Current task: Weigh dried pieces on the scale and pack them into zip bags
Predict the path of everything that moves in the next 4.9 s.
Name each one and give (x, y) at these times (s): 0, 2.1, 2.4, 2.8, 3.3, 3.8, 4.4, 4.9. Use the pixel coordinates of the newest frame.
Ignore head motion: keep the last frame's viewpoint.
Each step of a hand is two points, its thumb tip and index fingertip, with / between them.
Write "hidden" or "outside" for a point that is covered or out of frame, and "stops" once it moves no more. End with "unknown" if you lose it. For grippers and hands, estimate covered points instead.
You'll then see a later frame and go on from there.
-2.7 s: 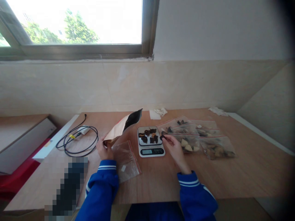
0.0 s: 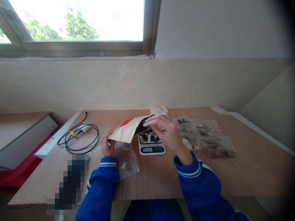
kraft paper pouch with red label: (130, 130) (133, 142) (129, 136) (128, 133) (127, 127) (122, 124) stops
handful of dried peel pieces: hidden hidden hidden hidden (160, 120) (154, 131) (155, 129) (146, 129)

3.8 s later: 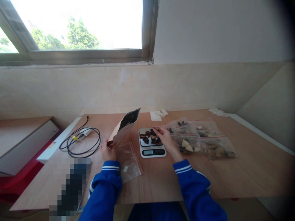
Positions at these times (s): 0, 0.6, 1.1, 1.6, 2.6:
handful of dried peel pieces: (155, 133) (156, 132) (147, 132) (152, 135) (152, 135)
small dark dried peel piece: hidden hidden hidden (156, 124) (150, 120)
right hand: (154, 130)/(153, 127) (158, 128)/(157, 126) (144, 126)/(143, 125) (155, 124)/(154, 121) (152, 120)/(152, 118)

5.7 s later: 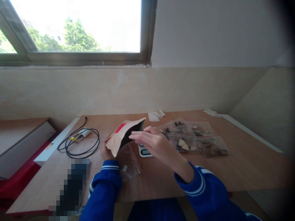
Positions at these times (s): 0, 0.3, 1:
right hand: (139, 141)/(132, 137) (152, 125)/(151, 122) (153, 118)/(149, 117)

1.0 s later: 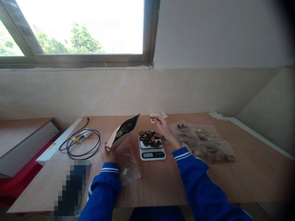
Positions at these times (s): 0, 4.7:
kraft paper pouch with red label: (123, 133) (129, 144)
left hand: (111, 146)/(110, 142) (117, 144)/(115, 138)

